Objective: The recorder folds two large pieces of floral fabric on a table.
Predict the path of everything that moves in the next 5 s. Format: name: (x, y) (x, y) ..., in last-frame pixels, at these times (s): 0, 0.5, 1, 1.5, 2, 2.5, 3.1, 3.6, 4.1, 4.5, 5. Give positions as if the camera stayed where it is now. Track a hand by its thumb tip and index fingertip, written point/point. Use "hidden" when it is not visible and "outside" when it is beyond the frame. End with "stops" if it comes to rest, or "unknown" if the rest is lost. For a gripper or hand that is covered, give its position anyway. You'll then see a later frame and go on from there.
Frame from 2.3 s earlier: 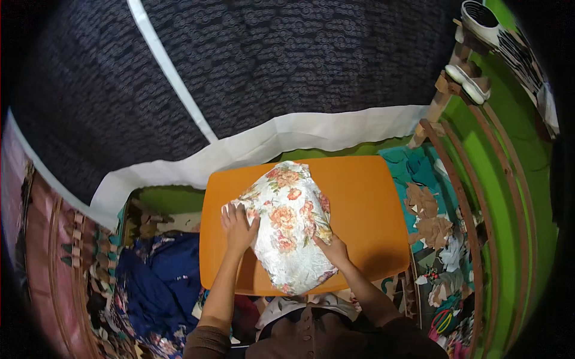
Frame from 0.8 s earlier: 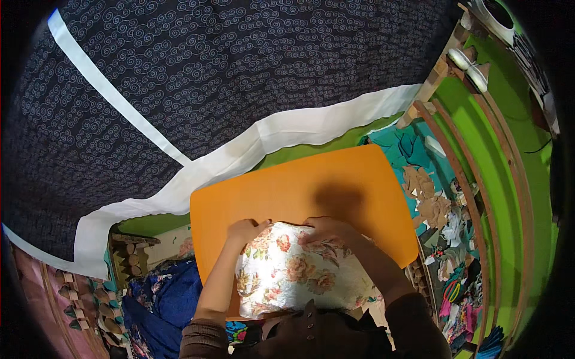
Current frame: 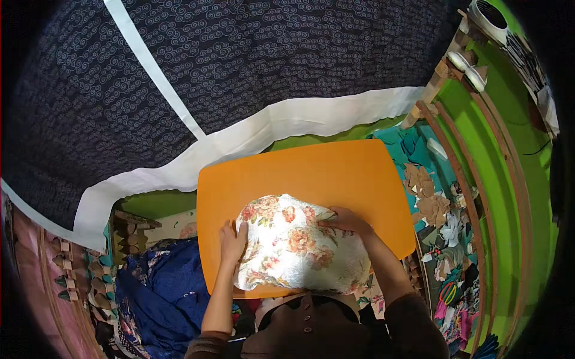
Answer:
white floral fabric: (299, 246) (301, 244) (301, 247) (306, 245) (301, 245) (297, 237) (314, 234) (389, 266) (440, 321) (458, 333) (479, 326)
left hand: (243, 224)/(225, 221) (227, 231)/(214, 229) (240, 258)/(254, 251) (268, 268)/(278, 264) (270, 254)/(278, 248) (281, 249)/(260, 244) (281, 236)/(288, 234) (338, 239)/(340, 238) (408, 272)/(406, 276) (444, 293)/(437, 299) (476, 289)/(468, 297)
right hand: (321, 225)/(324, 212) (328, 218)/(329, 205) (289, 203)/(288, 185) (327, 201)/(325, 187) (320, 218)/(316, 217) (323, 218)/(324, 215) (337, 234)/(330, 225) (391, 258)/(374, 251) (430, 320)/(425, 308) (443, 342)/(442, 329) (460, 336)/(460, 326)

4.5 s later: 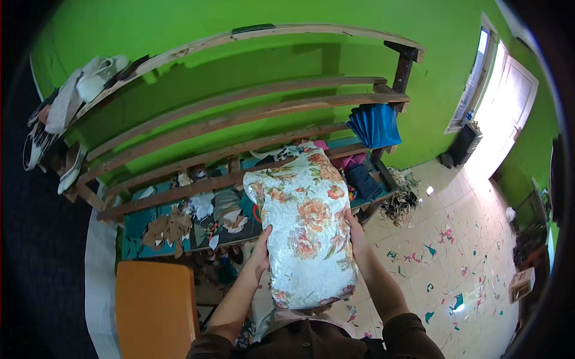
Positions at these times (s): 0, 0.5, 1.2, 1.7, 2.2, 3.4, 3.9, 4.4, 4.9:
white floral fabric: (305, 227) (320, 174) (333, 145) (331, 147) (339, 149) (350, 158) stops
left hand: (270, 225)/(284, 225) (283, 168)/(298, 172) (291, 136)/(308, 140) (282, 145)/(295, 147) (307, 147)/(294, 141) (286, 270)/(269, 264) outside outside outside
right hand: (346, 209)/(331, 209) (351, 173)/(339, 174) (347, 128)/(338, 131) (337, 133)/(327, 137) (324, 140)/(325, 130) (285, 258)/(270, 250) (306, 358)/outside outside outside

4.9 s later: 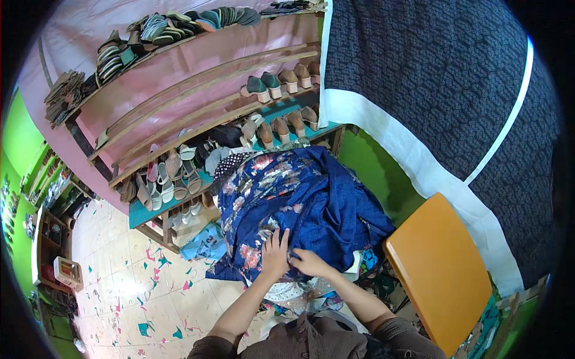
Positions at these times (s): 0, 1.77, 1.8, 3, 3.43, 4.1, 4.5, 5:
navy blue floral fabric: (292, 211) (269, 274) (278, 282) (308, 279) (289, 274) (293, 232) (284, 230) (306, 250)
left hand: (288, 256)/(287, 230) (292, 330)/(313, 330) (294, 336)/(315, 337) (317, 337)/(323, 331) (305, 335)/(315, 321) (274, 261)/(274, 245) (304, 292)/(302, 287) (279, 252)/(274, 237)
right hand: (290, 260)/(294, 257) (324, 304)/(322, 289) (316, 312)/(319, 292) (353, 331)/(356, 329) (342, 309)/(350, 304) (312, 269)/(323, 265) (319, 250)/(313, 253) (341, 292)/(340, 283)

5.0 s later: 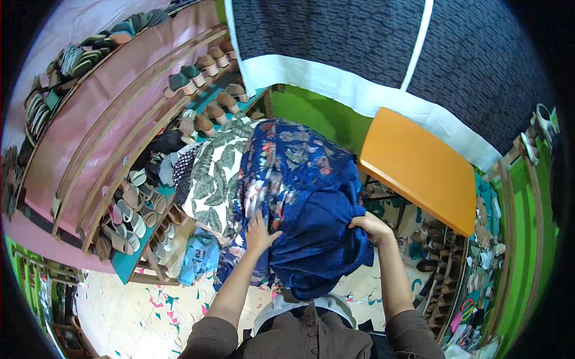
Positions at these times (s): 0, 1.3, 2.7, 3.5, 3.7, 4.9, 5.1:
navy blue floral fabric: (301, 205) (314, 239) (382, 325) (350, 324) (353, 324) (355, 327) (355, 332)
left hand: (273, 225)/(260, 214) (383, 292)/(378, 287) (341, 289)/(347, 281) (360, 358)/(355, 355) (369, 335)/(358, 334) outside outside/(318, 352)
right hand: (350, 226)/(344, 220) (347, 250)/(343, 245) (395, 338)/(397, 325) (345, 356)/(347, 346) outside/(350, 351) (377, 310)/(378, 302) (396, 308)/(395, 302)

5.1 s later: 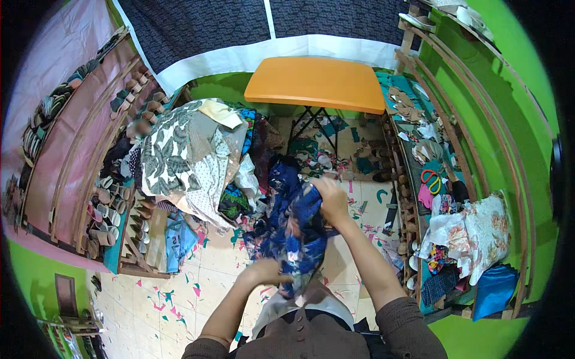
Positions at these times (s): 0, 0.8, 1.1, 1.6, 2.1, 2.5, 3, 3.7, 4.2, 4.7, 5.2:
navy blue floral fabric: (292, 229) (303, 216) (308, 208) (292, 206) (297, 210) (292, 209) (295, 210) (310, 210) (315, 215) (300, 233) (303, 229)
left hand: (292, 280)/(276, 269) (293, 184)/(295, 174) (254, 177)/(257, 166) (284, 179)/(271, 153) (285, 174)/(287, 166) (276, 155)/(286, 157) (277, 153)/(284, 157) (279, 177)/(278, 179) (292, 182)/(280, 169) (317, 198)/(317, 183) (314, 194)/(312, 187)
right hand: (321, 190)/(313, 183) (355, 224)/(347, 221) (320, 211)/(309, 210) (336, 159)/(328, 161) (341, 152)/(342, 139) (338, 176)/(347, 151) (315, 207)/(328, 177) (380, 157)/(383, 146) (369, 170)/(367, 156) (334, 203)/(329, 202) (358, 195)/(352, 195)

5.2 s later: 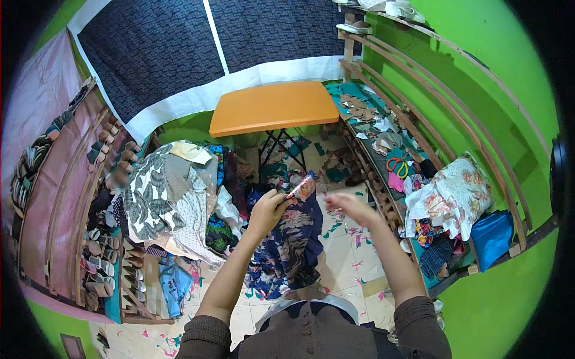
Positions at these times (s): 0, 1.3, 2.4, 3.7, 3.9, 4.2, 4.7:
navy blue floral fabric: (289, 238) (302, 230) (327, 205) (317, 246) (337, 229) (358, 213) (306, 213)
left hand: (292, 203)/(288, 198) (288, 229)/(287, 222) (252, 211)/(254, 207) (318, 252)/(318, 240) (334, 245)/(334, 241) (366, 226)/(363, 219) (168, 203)/(165, 199)
right hand: (332, 195)/(328, 197) (366, 166)/(353, 159) (432, 124)/(428, 113) (376, 213)/(367, 207) (414, 173)/(406, 166) (435, 139)/(432, 127) (425, 148)/(423, 143)

